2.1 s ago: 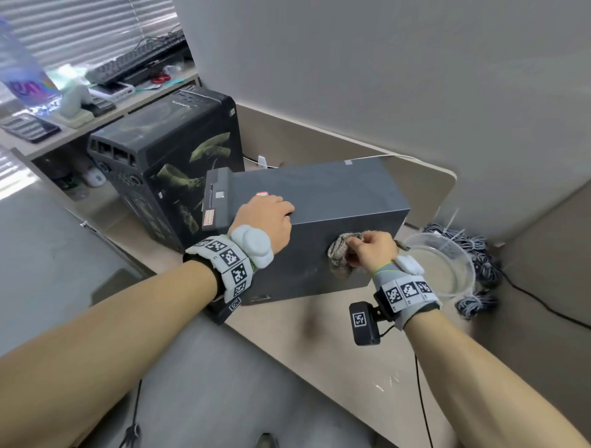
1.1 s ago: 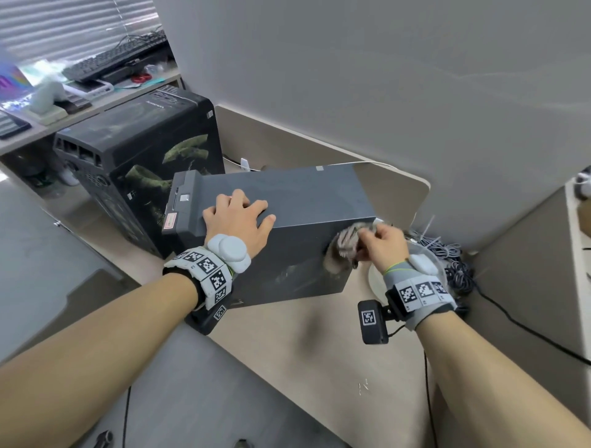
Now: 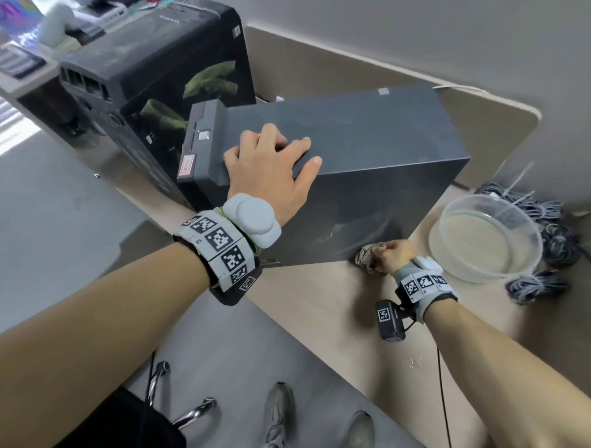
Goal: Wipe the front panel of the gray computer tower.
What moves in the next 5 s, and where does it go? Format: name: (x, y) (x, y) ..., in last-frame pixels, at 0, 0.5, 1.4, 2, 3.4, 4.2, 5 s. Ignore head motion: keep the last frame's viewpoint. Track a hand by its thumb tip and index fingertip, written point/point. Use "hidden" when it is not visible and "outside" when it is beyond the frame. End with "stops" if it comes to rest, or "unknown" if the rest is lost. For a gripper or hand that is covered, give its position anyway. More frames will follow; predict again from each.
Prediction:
gray-brown cleaning cloth: (368, 258) (369, 240) (371, 263) (355, 231) (323, 219) (303, 265) (352, 263)
gray computer tower: (325, 177) (323, 176) (330, 173) (315, 176) stops
left hand: (313, 157)/(304, 147) (313, 158)/(303, 146) (314, 159)/(305, 147) (297, 164)/(285, 160) (294, 165)/(284, 161) (285, 166)/(284, 163) (286, 166)/(285, 162)
right hand: (373, 250)/(375, 259) (377, 229)/(386, 240) (375, 255)/(376, 260) (362, 216)/(371, 230) (331, 200)/(344, 220) (311, 258)/(315, 267) (344, 254)/(352, 264)

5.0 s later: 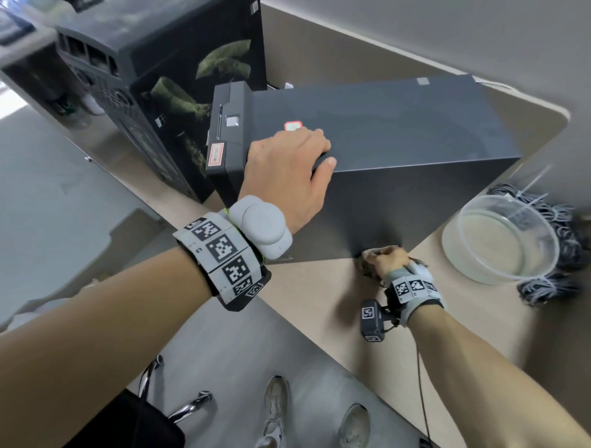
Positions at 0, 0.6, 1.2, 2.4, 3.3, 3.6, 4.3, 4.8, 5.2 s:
gray-brown cleaning cloth: (369, 262) (357, 261) (390, 214) (516, 156) (511, 195) (530, 237) (514, 256) (508, 271) (504, 227)
gray computer tower: (358, 168) (354, 168) (339, 177) (332, 184) (321, 189) (335, 188) (347, 178) stops
left hand: (328, 160)/(322, 156) (328, 161)/(322, 157) (326, 163)/(321, 156) (294, 150)/(274, 189) (373, 187)/(326, 203) (353, 179)/(327, 181) (340, 161)/(323, 152) (344, 163)/(323, 154) (394, 171)/(349, 179)
right hand: (362, 253)/(369, 262) (368, 256)/(371, 255) (407, 192)/(412, 208) (489, 177)/(512, 156) (519, 168)/(501, 145) (533, 199)/(517, 191) (526, 228)/(515, 218) (514, 244)/(511, 231) (522, 212)/(504, 179)

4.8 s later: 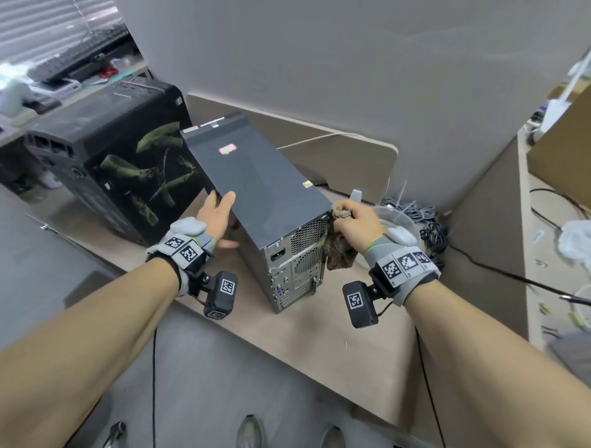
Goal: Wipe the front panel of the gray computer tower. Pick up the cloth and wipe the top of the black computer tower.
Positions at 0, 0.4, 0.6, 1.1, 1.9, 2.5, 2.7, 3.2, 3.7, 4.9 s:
gray-brown cleaning cloth: (339, 244) (334, 219) (346, 200) (360, 172) (257, 160) (72, 87) (58, 113) (60, 112) (31, 128) (48, 130)
gray computer tower: (261, 208) (264, 208) (269, 203) (278, 188) (284, 174) stops
left hand: (233, 194)/(224, 191) (263, 195)/(246, 206) (280, 187)/(258, 199) (304, 166)/(275, 180) (190, 166)/(187, 181) (32, 126)/(13, 116) (33, 142)/(33, 120) (41, 143)/(41, 129) (38, 144)/(35, 130) (23, 143)/(29, 130)
right hand: (340, 227)/(331, 219) (339, 208)/(329, 190) (347, 191)/(343, 171) (363, 164)/(355, 146) (254, 148)/(252, 134) (60, 89)/(67, 64) (61, 119)/(59, 92) (71, 116)/(67, 110) (45, 128)/(30, 120) (65, 141)/(48, 127)

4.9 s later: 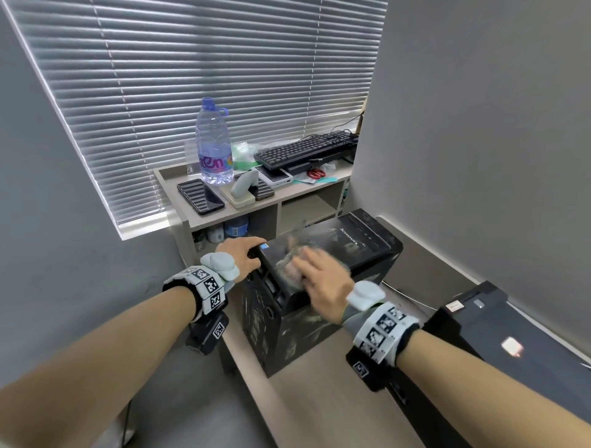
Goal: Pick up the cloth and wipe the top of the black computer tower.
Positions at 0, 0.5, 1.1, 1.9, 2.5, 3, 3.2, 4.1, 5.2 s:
gray-brown cleaning cloth: (294, 261) (294, 272) (304, 242) (316, 232) (339, 255) (285, 273) (328, 260) (373, 254) (355, 261)
left hand: (259, 258)/(267, 242) (259, 259)/(266, 245) (261, 256)/(269, 241) (261, 262)/(270, 247) (253, 261)/(264, 244) (239, 262)/(256, 244) (237, 260)/(256, 244) (305, 289)/(295, 252) (326, 271)/(321, 256)
right hand: (305, 281)/(294, 257) (304, 292)/(293, 266) (318, 250)/(311, 235) (326, 237)/(323, 220) (346, 266)/(347, 242) (301, 285)/(290, 265) (338, 272)/(333, 251) (378, 268)/(383, 250) (367, 278)/(351, 258)

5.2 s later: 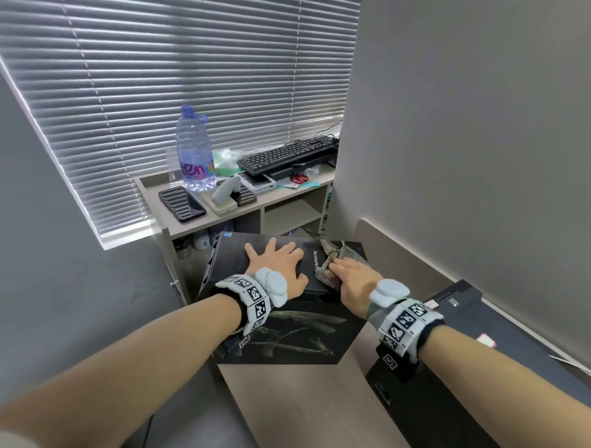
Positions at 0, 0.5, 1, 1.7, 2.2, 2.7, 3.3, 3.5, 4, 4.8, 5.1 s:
gray-brown cleaning cloth: (331, 263) (333, 265) (330, 251) (347, 274) (337, 265) (319, 279) (338, 280) (339, 276) (342, 271) (322, 276) (346, 266)
black Lenovo computer tower: (288, 297) (287, 296) (287, 298) (290, 300) (288, 297) (289, 300) (283, 299) (282, 296) (290, 287) stops
left hand: (303, 274)/(299, 259) (303, 274)/(299, 259) (303, 274)/(299, 259) (303, 274)/(300, 259) (304, 272)/(300, 257) (303, 271)/(301, 256) (295, 262)/(286, 253) (262, 251)/(256, 239) (252, 256)/(255, 243) stops
right hand: (344, 280)/(328, 261) (341, 281)/(331, 271) (338, 265)/(330, 254) (356, 282)/(347, 272) (351, 278)/(340, 255) (323, 284)/(321, 271) (346, 290)/(343, 278) (349, 286)/(346, 277) (345, 261)/(357, 251) (323, 272)/(328, 275) (349, 258)/(352, 258)

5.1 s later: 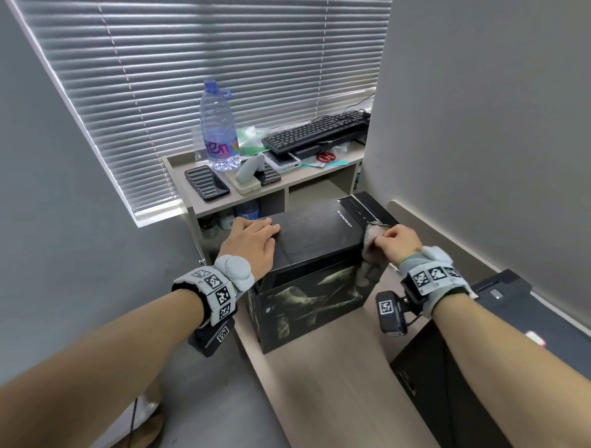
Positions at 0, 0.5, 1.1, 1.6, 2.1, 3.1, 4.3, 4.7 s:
gray-brown cleaning cloth: (372, 249) (367, 247) (312, 282) (275, 314) (266, 320) (362, 283) (373, 325) (371, 319)
left hand: (270, 237)/(278, 226) (270, 238)/(278, 226) (270, 237)/(276, 227) (271, 238)/(276, 229) (271, 240)/(274, 229) (345, 304)/(327, 295) (380, 317)/(371, 309) (353, 312)/(373, 313)
right hand: (376, 241)/(379, 241) (380, 243)/(377, 237) (313, 281)/(320, 287) (293, 300)/(289, 307) (278, 304)/(277, 312) (381, 272)/(382, 286) (399, 326)/(376, 310) (376, 323)/(378, 316)

